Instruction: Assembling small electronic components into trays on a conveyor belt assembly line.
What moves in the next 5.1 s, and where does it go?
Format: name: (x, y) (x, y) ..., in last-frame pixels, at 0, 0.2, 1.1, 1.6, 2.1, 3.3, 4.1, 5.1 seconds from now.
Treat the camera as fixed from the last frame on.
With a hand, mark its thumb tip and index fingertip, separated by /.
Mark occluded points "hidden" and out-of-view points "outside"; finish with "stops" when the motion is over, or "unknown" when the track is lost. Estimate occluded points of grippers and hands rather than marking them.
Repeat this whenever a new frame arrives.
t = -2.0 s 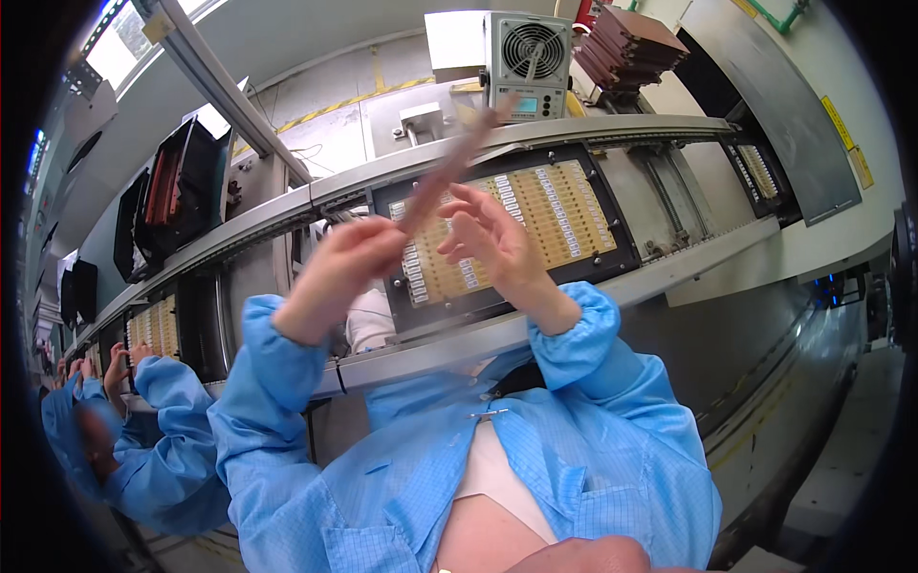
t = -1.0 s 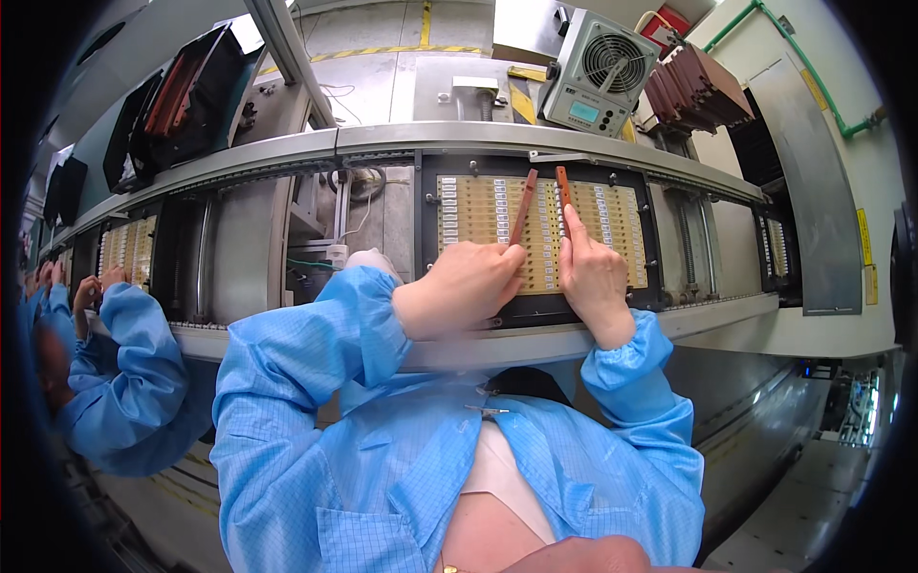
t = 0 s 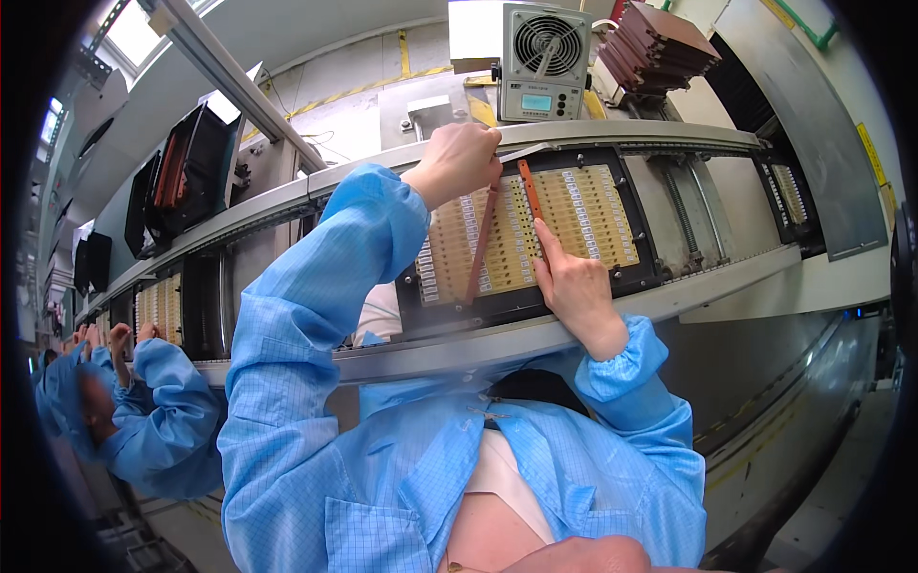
black tray with yellow circuit boards: (526, 233) (526, 233) (561, 224) (604, 217) (610, 214) (695, 194) stops
reddish-brown clamp bar: (483, 241) (483, 241) (536, 227) (530, 222) (545, 219) (532, 227) (654, 199) (654, 199)
orange-brown clamp bar: (538, 218) (539, 219) (712, 194) stops
left hand: (492, 161)/(482, 157) (518, 187)/(507, 184) (450, 200)/(456, 177) (497, 197)/(506, 176) (501, 196)/(511, 185) (517, 263)/(513, 253) (423, 234)/(421, 223) (259, 270)/(249, 269)
right hand: (539, 264)/(542, 221) (538, 262)/(540, 221) (536, 245)/(552, 207) (549, 240)/(542, 206) (558, 236)/(561, 204) (547, 231)/(536, 211) (534, 242)/(516, 229) (629, 206)/(636, 203)

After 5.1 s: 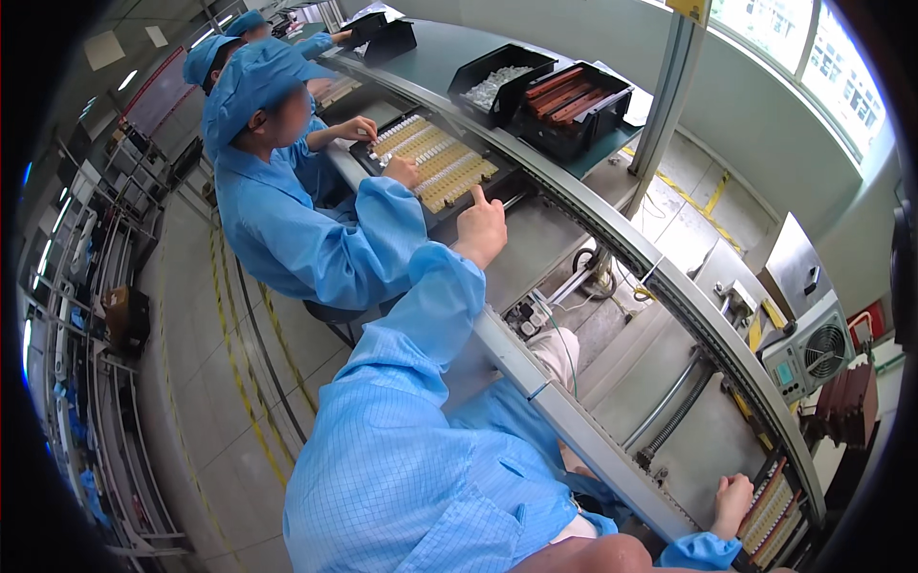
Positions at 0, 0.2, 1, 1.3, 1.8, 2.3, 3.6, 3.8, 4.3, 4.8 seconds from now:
black tray with yellow circuit boards: (433, 160) (433, 160) (433, 160) (433, 160) (576, 297) (645, 375) (669, 399) stops
small white connector: hidden hidden hidden hidden hidden hidden (594, 381) (598, 358) (578, 367) (578, 372)
small white connector: hidden hidden hidden hidden hidden hidden (618, 412) (619, 415) (644, 419) (655, 434)
left hand: (498, 223)/(491, 211) (497, 224)/(491, 213) (493, 224)/(488, 211) (499, 220)/(494, 214) (588, 339)/(592, 325) (669, 454)/(682, 440) (601, 394)/(604, 386) (585, 361)/(595, 354) (569, 364)/(574, 359) (571, 368)/(574, 367)
right hand: (725, 480)/(730, 482) (719, 443)/(723, 444) (694, 430)/(693, 429) (691, 424)/(690, 424) (688, 424)/(688, 421) (722, 432)/(727, 420) (605, 443)/(614, 437) (616, 425)/(629, 414) (644, 427)/(648, 416) (656, 441)/(660, 429)

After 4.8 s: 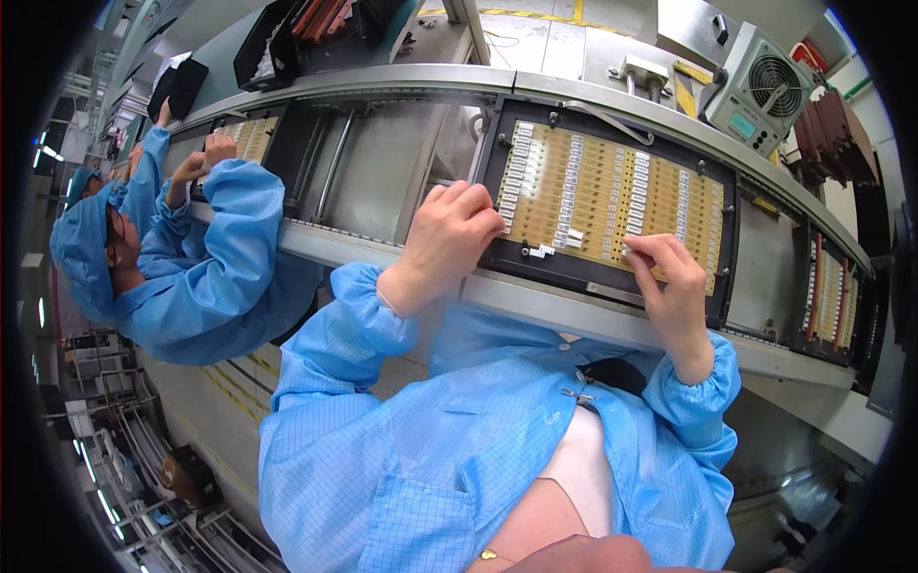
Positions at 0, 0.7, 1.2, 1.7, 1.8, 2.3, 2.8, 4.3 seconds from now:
small white connector: (628, 251) (632, 266) (638, 267) hidden hidden hidden hidden hidden
small white connector: (575, 235) (587, 249) (579, 222) (567, 186) (561, 183) hidden hidden hidden
small white connectors: (541, 251) (541, 251) (541, 251) (541, 251) (561, 265) (572, 241) hidden hidden
left hand: (495, 231)/(495, 228) (570, 239)/(579, 230) (590, 247)/(591, 238) (571, 186)/(575, 181) (556, 174)/(565, 168) (562, 173)/(581, 203) (358, 55)/(376, 55) (350, 17)/(339, 15)
right hand: (636, 256)/(632, 242) (642, 270)/(644, 262) (651, 276)/(646, 266) (603, 268)/(600, 250) (576, 264)/(578, 247) (587, 238)/(589, 227) (694, 240)/(695, 236) (716, 336)/(717, 333)

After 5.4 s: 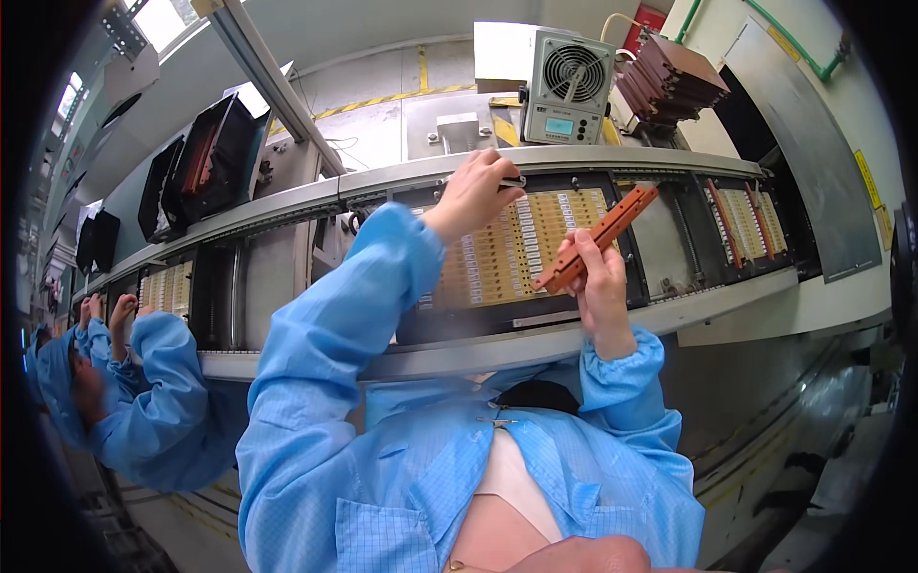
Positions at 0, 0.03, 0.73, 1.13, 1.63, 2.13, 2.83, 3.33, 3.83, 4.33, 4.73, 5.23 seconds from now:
reddish-brown clamp bar: (594, 239) (593, 239) (566, 251) (484, 225) (472, 234) stops
orange-brown clamp bar: (601, 241) (600, 241) (571, 249) (575, 199) (567, 217) stops
coiled anti-static grounding cord: hidden hidden hidden hidden hidden hidden (515, 399) (516, 407) (500, 414) (507, 405) (462, 391) (413, 374)
left hand: (517, 198)/(510, 184) (521, 189)/(514, 177) (567, 195)/(561, 202) (489, 175)/(471, 168) (493, 407)/(497, 398) (537, 401)/(534, 397) (490, 430)/(497, 428) (491, 435)/(501, 435) (484, 424)/(492, 415) (498, 411)/(488, 410) (510, 389)/(511, 367) (273, 368)/(269, 362)
right hand: (578, 234)/(565, 238) (581, 234)/(568, 239) (560, 256)/(552, 249) (566, 207)/(577, 188) (587, 389)/(584, 384) (573, 354)/(573, 344) (540, 359)/(538, 361) (552, 356)/(538, 360) (508, 412)/(506, 408) (519, 407)/(521, 407) (523, 345)/(517, 344) (460, 357)/(458, 347)

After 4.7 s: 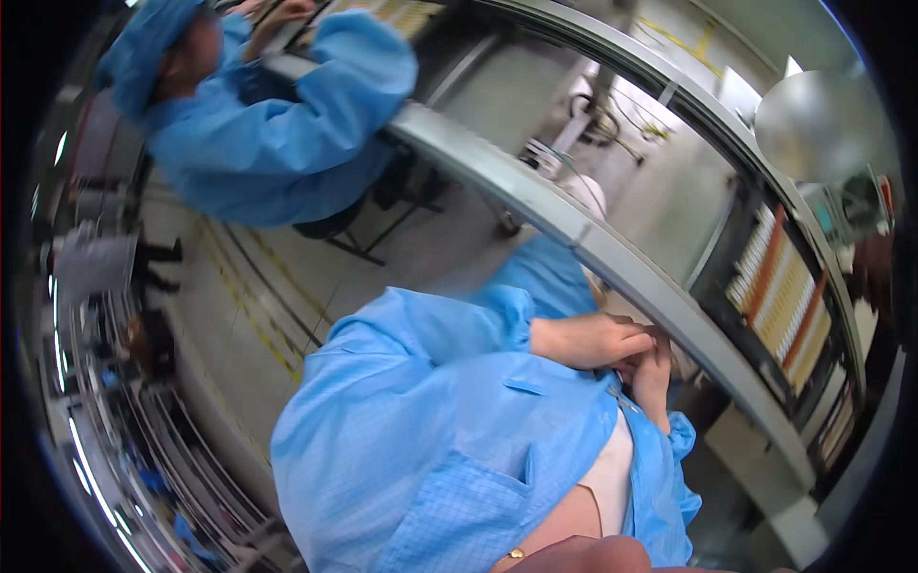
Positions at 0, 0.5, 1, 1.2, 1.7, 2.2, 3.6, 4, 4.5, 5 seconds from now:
coiled anti-static grounding cord: (589, 331) (559, 281) (530, 237) (528, 235) (527, 233) (531, 234) (531, 283) hidden hidden hidden
left hand: (627, 364)/(646, 350) (420, 169)/(421, 161) (393, 141)/(393, 137) (392, 140)/(391, 136) (394, 137)/(393, 131) (397, 136)/(383, 123) (474, 235)/(487, 232) (462, 233)/(471, 220) (481, 239)/(489, 230) (485, 252)/(504, 242)
right hand: (647, 333)/(642, 327) (601, 299)/(601, 288) (597, 303)/(593, 299) (595, 303)/(590, 301) (590, 303)/(585, 305) (586, 308)/(585, 306) (598, 357)/(596, 353) (632, 332)/(628, 334) (651, 269)/(648, 271) (645, 250)/(641, 251)

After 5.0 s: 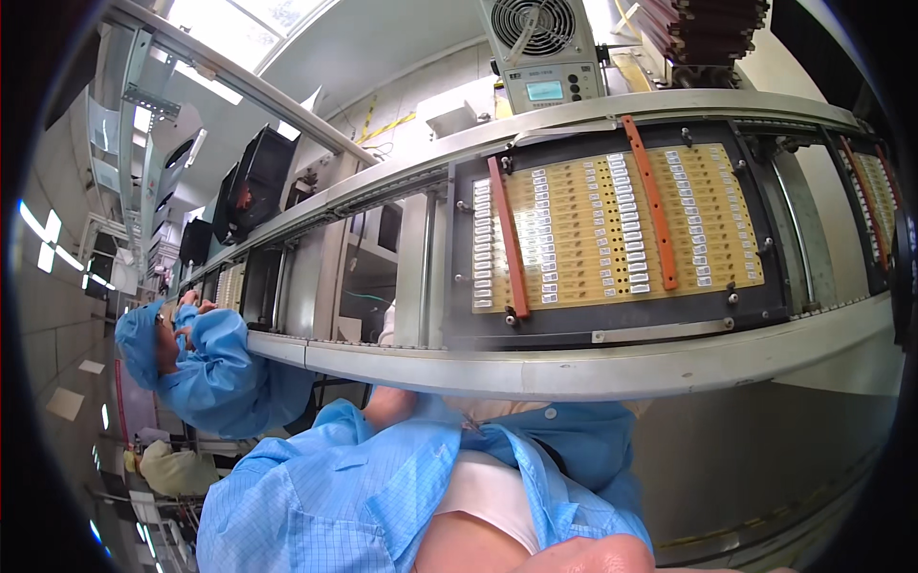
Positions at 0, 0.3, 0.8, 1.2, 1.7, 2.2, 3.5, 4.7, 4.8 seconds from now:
black tray with yellow circuit boards: (610, 226) (610, 226) (610, 226) (610, 226) (573, 242) (541, 251) (524, 262) stops
orange-brown clamp bar: (653, 202) (653, 202) (653, 202) (653, 202) (653, 202) (621, 211) (553, 252) (558, 248) (561, 247)
left hand: (411, 388)/(423, 372) (416, 386)/(423, 370) (415, 400)/(426, 388) (429, 339)/(454, 318) (452, 322)/(467, 319) (421, 337)/(435, 328) (512, 344)/(503, 333) (531, 186)/(554, 178) (537, 184)/(557, 179)
right hand: (587, 280)/(588, 282) (573, 305)/(573, 307) (568, 366)/(567, 367) (639, 409)/(636, 408) (657, 289)/(663, 267) (618, 226)/(614, 180) (555, 255)/(550, 220) (553, 308)/(557, 278) (558, 307)/(560, 278)

